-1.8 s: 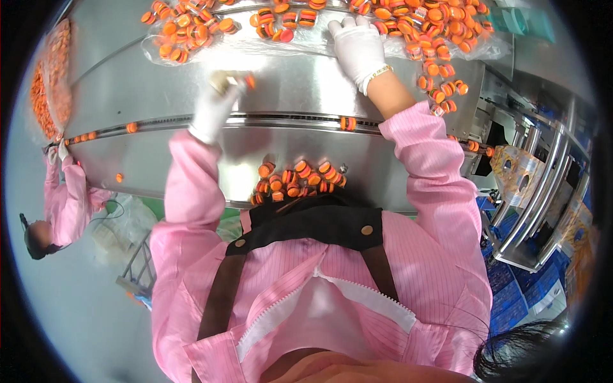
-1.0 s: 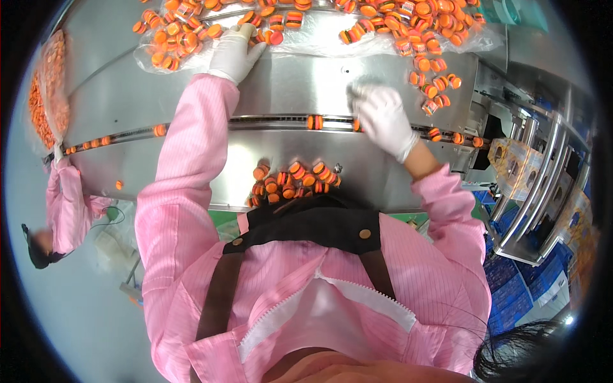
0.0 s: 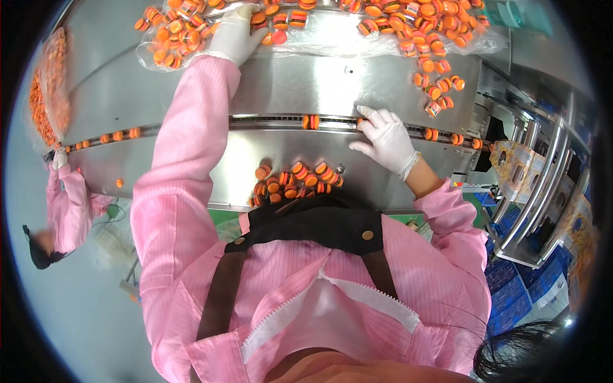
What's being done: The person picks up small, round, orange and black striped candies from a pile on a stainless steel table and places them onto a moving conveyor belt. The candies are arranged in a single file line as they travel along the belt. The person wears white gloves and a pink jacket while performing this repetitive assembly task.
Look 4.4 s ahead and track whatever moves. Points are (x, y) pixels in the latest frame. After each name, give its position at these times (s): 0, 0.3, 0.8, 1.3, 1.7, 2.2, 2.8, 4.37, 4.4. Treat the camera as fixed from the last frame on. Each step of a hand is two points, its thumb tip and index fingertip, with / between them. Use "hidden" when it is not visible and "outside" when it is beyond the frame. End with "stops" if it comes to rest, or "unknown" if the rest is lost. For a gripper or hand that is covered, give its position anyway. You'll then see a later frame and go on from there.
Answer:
orange striped burger candy: hidden (240, 22) (258, 124) (282, 121) (282, 121) (282, 121) hidden hidden hidden
orange striped burger candy: hidden hidden (328, 60) (387, 127) hidden hidden hidden hidden hidden
orange striped burger candy: (298, 19) (298, 19) (298, 19) (298, 19) (298, 19) (312, 72) (356, 127) hidden hidden
orange striped burger candy: hidden hidden (221, 28) (221, 28) (193, 77) (172, 132) (203, 144) hidden hidden
left hand: (263, 24)/(256, 7) (247, 25)/(232, 11) (257, 129)/(255, 116) (213, 41)/(211, 27) (228, 31)/(229, 25) (166, 133)/(165, 126) (198, 146)/(198, 139) (186, 48)/(192, 30) (176, 49)/(179, 30)
right hand: (362, 136)/(362, 124) (309, 35)/(305, 24) (324, 67)/(330, 55) (380, 136)/(395, 133) (313, 44)/(292, 34) (319, 78)/(323, 68) (297, 54)/(290, 38) (263, 37)/(259, 20) (263, 33)/(260, 18)

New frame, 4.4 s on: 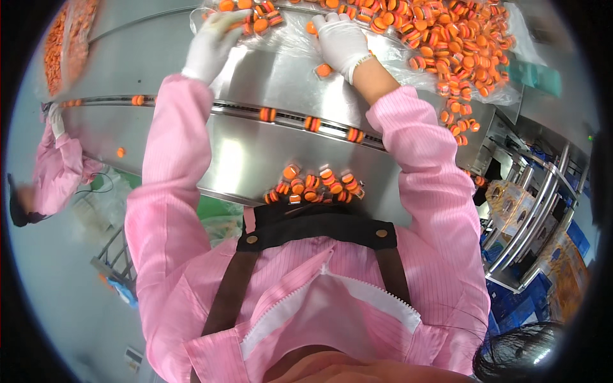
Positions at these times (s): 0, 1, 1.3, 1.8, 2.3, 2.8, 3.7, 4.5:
orange striped burger candy: hidden (172, 102) (202, 106) (202, 106) hidden hidden hidden hidden
orange striped burger candy: hidden hidden hidden (190, 70) (183, 104) (241, 111) hidden hidden
orange striped burger candy: hidden hidden hidden hidden (227, 94) (270, 119) hidden hidden
orange striped burger candy: hidden hidden hidden hidden hidden hidden (268, 67) (299, 145)
left hand: (237, 29)/(248, 11) (168, 106)/(167, 97) (212, 52)/(212, 37) (200, 65)/(200, 57) (176, 97)/(171, 92) (225, 38)/(226, 28) (214, 79)/(216, 65) (206, 60)/(199, 50)
right hand: (319, 40)/(320, 25) (297, 120)/(295, 107) (255, 32)/(260, 21) (265, 35)/(267, 26) (230, 96)/(231, 91) (244, 77)/(244, 67) (263, 72)/(261, 64) (292, 151)/(290, 136)

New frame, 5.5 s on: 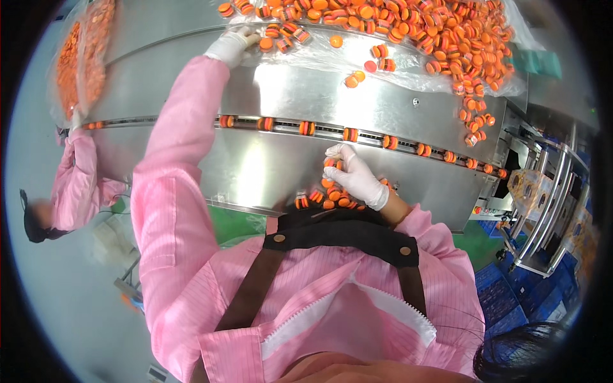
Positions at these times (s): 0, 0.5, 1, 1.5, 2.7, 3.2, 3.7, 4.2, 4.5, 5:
orange striped burger candy: (332, 165) (332, 163) (315, 160) (279, 121) hidden hidden hidden hidden hidden hidden
orange striped burger candy: hidden (225, 38) (205, 119) (226, 120) hidden hidden hidden hidden hidden hidden
orange striped burger candy: hidden hidden hidden hidden (302, 91) (323, 134) (346, 134) (346, 134) hidden hidden
orange striped burger candy: hidden hidden hidden hidden hidden (256, 38) (279, 125) (299, 126) hidden hidden
orange striped burger candy: hidden hidden hidden hidden hidden hidden hidden hidden (325, 134) (360, 135)
left hand: (244, 48)/(259, 36) (222, 44)/(226, 35) (203, 117)/(205, 111) (249, 50)/(264, 45) (237, 80)/(229, 69) (262, 41)/(261, 32) (277, 122)/(271, 118) (295, 49)/(294, 36) (292, 54)/(296, 45) (266, 138)/(265, 133)
right hand: (326, 169)/(327, 155) (327, 168)/(325, 158) (316, 167)/(309, 153) (283, 121)/(283, 115) (295, 94)/(295, 87) (323, 125)/(330, 116) (308, 33)/(307, 22) (312, 61)/(312, 51) (322, 143)/(317, 133) (355, 110)/(362, 97)

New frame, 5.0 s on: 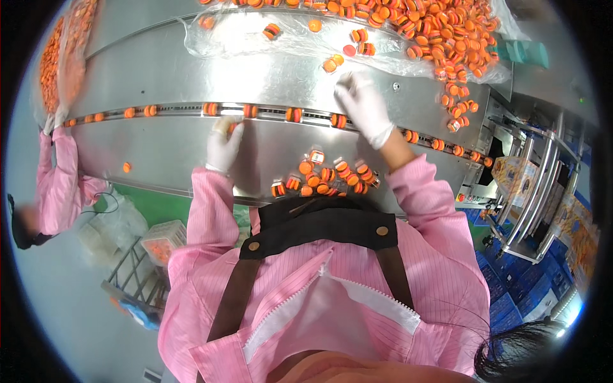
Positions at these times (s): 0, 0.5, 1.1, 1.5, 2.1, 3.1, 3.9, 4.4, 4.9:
orange striped burger candy: (233, 127) (216, 132) (255, 115) (329, 120) (329, 120) hidden hidden hidden hidden
orange striped burger candy: (332, 63) (365, 108) (393, 153) (410, 173) (411, 176) (411, 176) (411, 176) (407, 169) (408, 168)
orange striped burger candy: hidden hidden (316, 154) (316, 152) (211, 107) (322, 118) (322, 118) hidden hidden
orange striped burger candy: (272, 32) (272, 32) (272, 32) (272, 32) (272, 32) (269, 53) (220, 103) (294, 105) hidden
left hand: (241, 126)/(240, 122) (219, 130)/(219, 122) (268, 118)/(264, 110) (315, 161)/(323, 146) (217, 111)/(214, 105) (271, 57)/(265, 48) (214, 100)/(208, 89) (224, 155)/(224, 147) (243, 181)/(240, 172)
right hand: (332, 95)/(340, 82) (328, 71)/(329, 64) (388, 155)/(392, 147) (406, 174)/(420, 162) (353, 177)/(352, 156) (355, 174)/(359, 162) (365, 163)/(371, 148) (400, 182)/(406, 163) (404, 174)/(416, 154)

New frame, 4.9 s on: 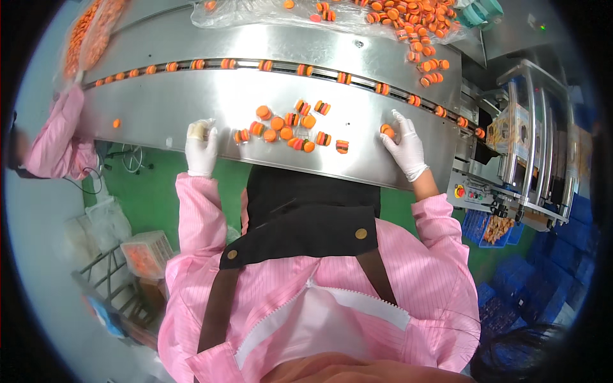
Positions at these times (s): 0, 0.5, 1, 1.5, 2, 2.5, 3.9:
orange striped burger candy: (387, 131) (385, 127) (384, 127) (378, 110) hidden hidden hidden
orange striped burger candy: hidden hidden hidden hidden hidden (324, 29) (436, 160)
left hand: (212, 130)/(211, 121) (228, 121)/(225, 118) (227, 125)/(226, 126) (232, 132)/(233, 135) (233, 132)/(234, 135) (250, 140)/(242, 130) (407, 143)/(417, 134)
right hand: (384, 135)/(393, 113) (405, 138)/(409, 124) (388, 131)/(376, 121) (377, 114)/(378, 105) (322, 19)/(321, 18) (322, 36)/(326, 26) (436, 163)/(440, 148)

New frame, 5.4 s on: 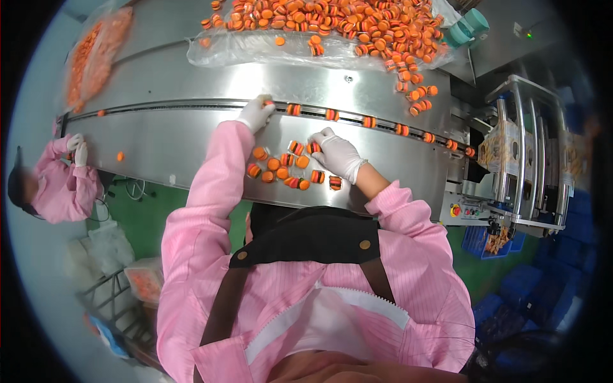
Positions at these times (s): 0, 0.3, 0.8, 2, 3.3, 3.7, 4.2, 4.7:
orange striped burger candy: (268, 102) (281, 107) hidden hidden hidden hidden hidden hidden
orange striped burger candy: (313, 147) (322, 143) (291, 110) (395, 128) hidden hidden hidden hidden
orange striped burger candy: hidden hidden hidden (301, 112) (405, 128) hidden hidden hidden
orange striped burger candy: hidden hidden hidden (274, 113) (374, 123) hidden hidden hidden
orange striped burger candy: (335, 182) (335, 182) (335, 182) (335, 182) (310, 113) (330, 118) (330, 118) hidden
orange striped burger candy: hidden hidden hidden hidden hidden (317, 42) (333, 64) (344, 121)
left hand: (276, 107)/(272, 99) (288, 104)/(270, 96) (302, 155)/(302, 149) (269, 118)/(270, 113) (282, 120)/(281, 113) (289, 70)/(298, 60) (317, 53)/(324, 49) (260, 112)/(255, 111)
right hand: (315, 155)/(316, 141) (320, 148)/(323, 139) (293, 113)/(295, 104) (308, 117)/(306, 107) (320, 116)/(316, 107) (325, 58)/(314, 49) (328, 72)/(332, 60) (341, 128)/(345, 117)

